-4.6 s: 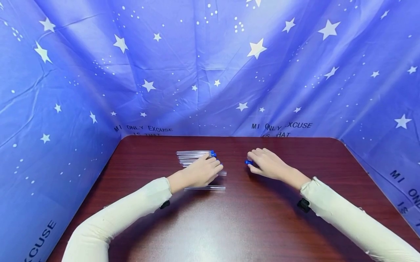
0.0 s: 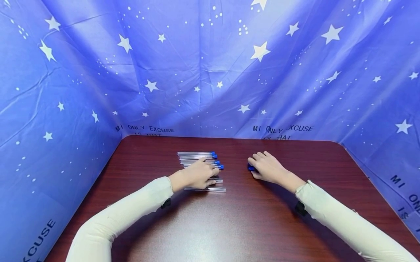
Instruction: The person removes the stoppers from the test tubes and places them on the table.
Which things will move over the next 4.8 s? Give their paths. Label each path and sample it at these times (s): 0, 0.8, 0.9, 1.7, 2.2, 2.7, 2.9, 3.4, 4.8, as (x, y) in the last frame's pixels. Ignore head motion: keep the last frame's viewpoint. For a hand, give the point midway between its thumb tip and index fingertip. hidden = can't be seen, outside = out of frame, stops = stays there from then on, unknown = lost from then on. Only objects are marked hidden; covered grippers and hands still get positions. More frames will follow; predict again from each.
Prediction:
blue stopper: (221, 167) (221, 167) (221, 167) (221, 167) (221, 167) (221, 168) (221, 168) (223, 168) (230, 164)
left hand: (222, 179) (218, 167) (217, 166) (215, 165) (216, 166) (214, 169) (214, 169) (215, 170) (225, 165)
right hand: (258, 168) (251, 164) (248, 163) (231, 167) (229, 168) (228, 170) (228, 171) (229, 170) (238, 167)

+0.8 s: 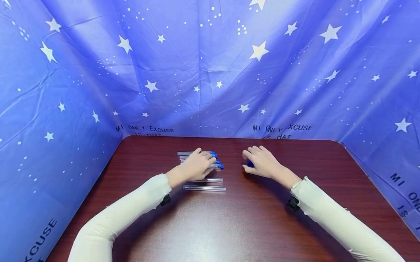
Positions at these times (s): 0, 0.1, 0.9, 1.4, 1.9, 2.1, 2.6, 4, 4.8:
clear test tube: (202, 166) (202, 166) (202, 166) (202, 166) (202, 167) (203, 167) (203, 167) (209, 161) (210, 161)
blue stopper: (221, 167) (221, 167) (221, 167) (221, 167) (221, 167) (221, 167) (223, 168) (230, 163) (232, 164)
left hand: (218, 166) (217, 165) (215, 164) (216, 165) (214, 168) (214, 169) (215, 169) (225, 164) (227, 164)
right hand: (250, 163) (248, 162) (231, 166) (229, 168) (228, 170) (228, 170) (229, 170) (237, 166) (240, 168)

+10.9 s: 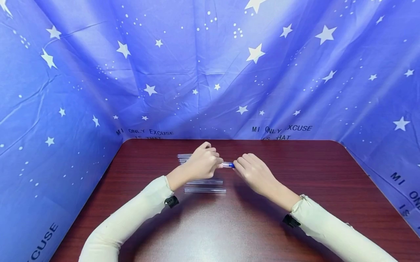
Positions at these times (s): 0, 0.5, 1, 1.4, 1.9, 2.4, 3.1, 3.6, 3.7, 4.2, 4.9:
clear test tube: (210, 163) (211, 163) (210, 162) (211, 161) (210, 161) (210, 162) (210, 161) (208, 164) (207, 165) (206, 169) (204, 173)
blue stopper: (232, 165) (232, 165) (233, 163) (233, 163) (234, 164) (234, 165) (238, 162) (244, 163) (246, 164) (250, 170) (250, 172)
left hand: (227, 166) (228, 166) (229, 164) (231, 163) (231, 163) (231, 163) (230, 162) (226, 165) (225, 166) (225, 169) (222, 175)
right hand: (241, 165) (243, 164) (243, 164) (243, 163) (243, 164) (243, 165) (246, 162) (253, 163) (254, 165) (258, 171) (258, 172)

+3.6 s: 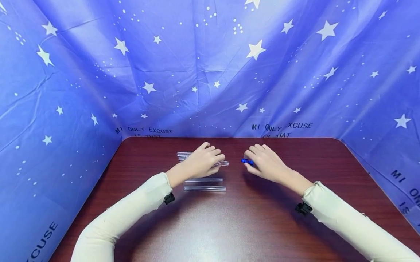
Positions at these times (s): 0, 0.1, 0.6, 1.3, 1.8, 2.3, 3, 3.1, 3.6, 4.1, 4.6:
clear test tube: (207, 162) (207, 163) (205, 167) (204, 172) (203, 174) (203, 175) (202, 178) stops
blue stopper: (244, 161) (245, 162) (250, 168) (250, 170) stops
left hand: (226, 163) (225, 164) (225, 168) (222, 173) (220, 175) (220, 178) stops
right hand: (253, 161) (254, 163) (258, 169) stops

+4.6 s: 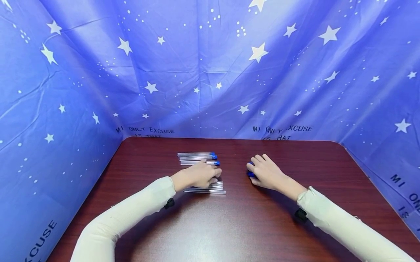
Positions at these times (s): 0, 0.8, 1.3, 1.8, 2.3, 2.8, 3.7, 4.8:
clear test tube: (199, 163) (199, 163) (199, 163) (199, 163) (199, 164) (199, 164) (200, 155) (211, 148)
blue stopper: (217, 164) (217, 164) (217, 164) (217, 164) (217, 164) (217, 165) (219, 156) (233, 151)
left hand: (221, 181) (216, 160) (215, 161) (211, 164) (209, 165) (209, 165) (210, 155) (223, 148)
right hand: (257, 174) (235, 160) (226, 162) (225, 164) (225, 165) (226, 166) (228, 157) (238, 154)

